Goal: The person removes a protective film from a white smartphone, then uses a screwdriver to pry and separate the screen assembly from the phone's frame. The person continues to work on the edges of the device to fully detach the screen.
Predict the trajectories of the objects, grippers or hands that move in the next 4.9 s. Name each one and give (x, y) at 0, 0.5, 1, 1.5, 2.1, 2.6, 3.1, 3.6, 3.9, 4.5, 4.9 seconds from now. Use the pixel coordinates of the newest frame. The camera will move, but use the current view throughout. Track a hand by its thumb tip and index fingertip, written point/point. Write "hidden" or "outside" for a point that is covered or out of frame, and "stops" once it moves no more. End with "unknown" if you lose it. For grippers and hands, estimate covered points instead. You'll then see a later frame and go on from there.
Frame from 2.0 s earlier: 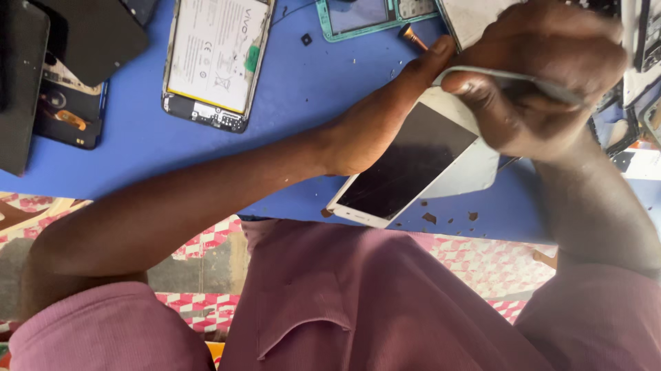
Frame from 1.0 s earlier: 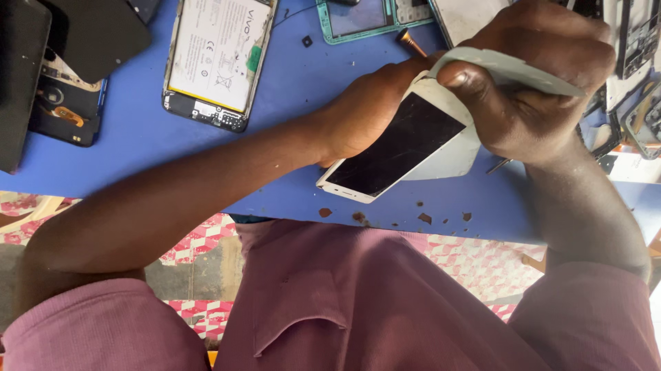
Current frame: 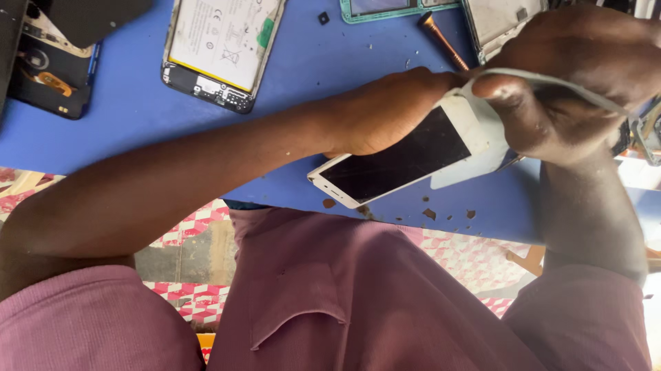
white smartphone: (401, 153) (403, 147) (420, 108) (440, 83) (444, 99) (440, 99) (439, 95) (481, 54) (433, 8) (403, 6) (413, 18)
D+ AG Matte screen protector sheet: (501, 95) (496, 88) (540, 47) (553, 17) (552, 36) (546, 30) (545, 28) (619, 3) (532, 3) (436, 86) (454, 94)
left hand: (464, 90)/(486, 95) (440, 94)/(461, 83) (439, 34)/(463, 8) (447, 9)/outside outside/(445, 41) outside/(426, 41) outside/(422, 32) outside outside outside outside
right hand: (484, 88)/(488, 78) (469, 77)/(483, 64) (463, 81)/(510, 24) (460, 67)/(460, 34) (457, 90)/(470, 53) (460, 90)/(471, 43) (459, 85)/(473, 50) (525, 20)/(522, 1) (536, 21)/outside (415, 102)/(399, 91) (410, 118)/(401, 120)

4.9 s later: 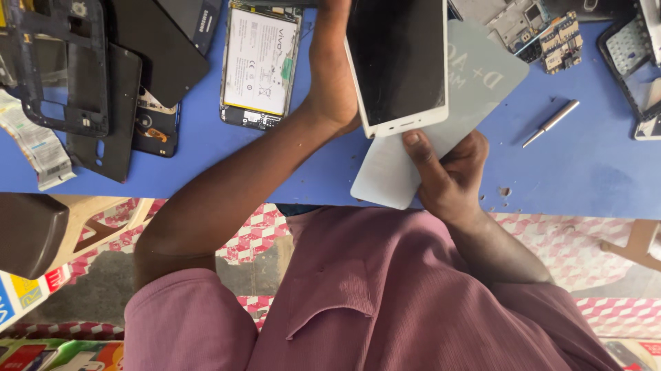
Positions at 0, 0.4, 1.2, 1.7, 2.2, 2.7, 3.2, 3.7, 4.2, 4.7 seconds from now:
white smartphone: (399, 57) (440, 118) (425, 151) (419, 154) (407, 159) (406, 158) (408, 157) (410, 150) (403, 156) (415, 158)
D+ AG Matte screen protector sheet: (449, 111) (502, 140) (531, 135) (511, 127) (507, 110) (505, 108) (499, 109) (492, 110) (502, 118) (502, 90)
left hand: outside/(401, 5) (423, 37)/(499, 56) (457, 87)/(424, 129) (452, 82)/(445, 113) (451, 91)/(463, 102) (445, 87)/(452, 104) (447, 81)/(422, 126) (452, 73)/(463, 97) (444, 113)/(469, 115) (429, 109)/(441, 109)
right hand: (412, 136)/(406, 138) (457, 184)/(448, 155) (519, 119)/(523, 103) (514, 96)/(503, 92) (499, 104)/(500, 92) (497, 107)/(502, 97) (499, 102)/(503, 84) (489, 96)/(501, 78) (486, 102)/(492, 83) (490, 108)/(492, 95)

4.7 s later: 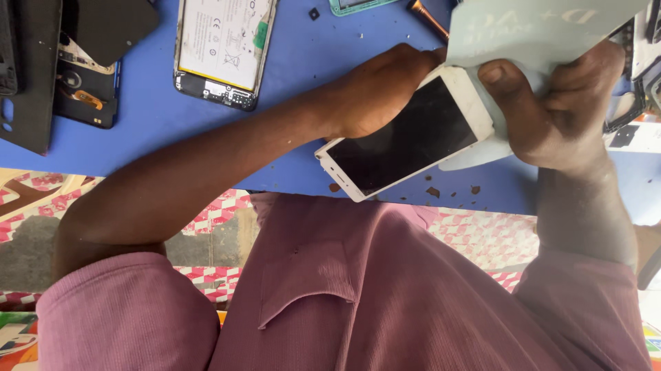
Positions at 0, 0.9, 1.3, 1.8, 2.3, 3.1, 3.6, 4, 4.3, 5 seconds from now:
white smartphone: (407, 134) (444, 101) (427, 99) (385, 148) (412, 109) (465, 41) (463, 55) (452, 62) (454, 72) (459, 70)
D+ AG Matte screen protector sheet: (511, 57) (518, 29) (499, 46) (445, 192) (457, 153) (497, 115) (517, 118) (502, 123) (497, 130) (499, 131)
left hand: (425, 79)/(437, 80) (431, 31)/(469, 31) outside/(481, 31) (439, 90)/(408, 98) (421, 70)/(419, 70) (399, 36)/(432, 5) (416, 37)/outside (424, 34)/(432, 6) (436, 51)/(446, 13) (427, 42)/(448, 24)
right hand: (496, 77)/(499, 63) (459, 93)/(451, 66) (461, 105)/(449, 64) (406, 185)/(418, 164) (436, 135)/(439, 127) (493, 88)/(493, 91) (497, 112)/(512, 81) (486, 124)/(504, 94) (491, 143)/(496, 102) (488, 119)/(492, 109)

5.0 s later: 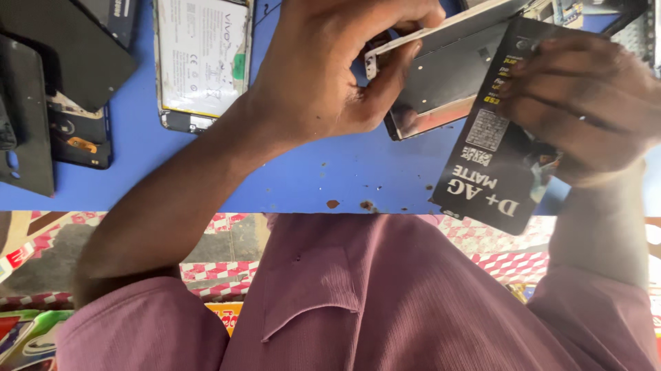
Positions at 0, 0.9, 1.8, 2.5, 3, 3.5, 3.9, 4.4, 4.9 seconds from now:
white smartphone: (446, 70) (482, 61) (468, 51) (464, 49) (472, 69) (472, 83) (465, 87) (469, 69) (474, 65)
D+ AG Matte screen protector sheet: (511, 124) (638, 59) (520, 39) (558, 41) (592, 42) (618, 58) (605, 41) (599, 49) (633, 50)
left hand: (409, 43)/(423, 25) (430, 58)/(433, 22) (432, 28)/(429, 2) (441, 25)/(424, 5) (432, 52)/(437, 24) (432, 64)/(437, 43) (427, 67)/(435, 45) (431, 59)/(434, 35) (434, 55)/(428, 36)
right hand: (498, 111)/(501, 100) (615, 63)/(634, 51) (575, 58)/(570, 64) unknown

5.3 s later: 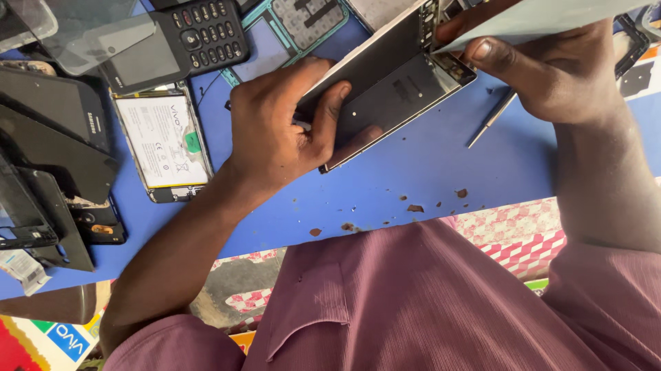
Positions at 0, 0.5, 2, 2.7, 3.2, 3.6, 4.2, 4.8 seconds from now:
white smartphone: (383, 82) (388, 84) (416, 75) (409, 87) (390, 101) (356, 115) (360, 115) (365, 102)
D+ AG Matte screen protector sheet: (532, 19) (523, 19) (321, 13) stops
left hand: (347, 84)/(333, 79) (348, 85)/(332, 84) (376, 82)/(367, 80) (368, 81)/(355, 77) (367, 94)/(351, 76) (357, 65)/(339, 35) (357, 71)/(334, 48) (357, 70)/(335, 53)

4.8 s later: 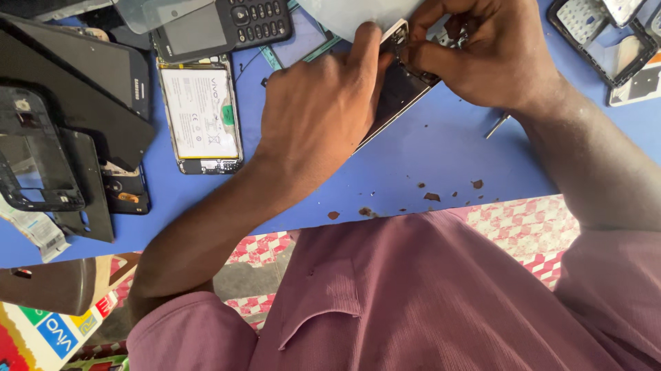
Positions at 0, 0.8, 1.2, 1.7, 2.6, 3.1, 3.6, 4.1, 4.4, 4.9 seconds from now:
left hand: (386, 61)/(366, 43) (387, 58)/(363, 48) (380, 56)/(362, 46) (377, 55)/(363, 26) (375, 53)/(359, 38) (352, 60)/(355, 36) (356, 57)/(356, 42) (376, 66)/(385, 17) (412, 124)/(405, 37) (420, 108)/(381, 39)

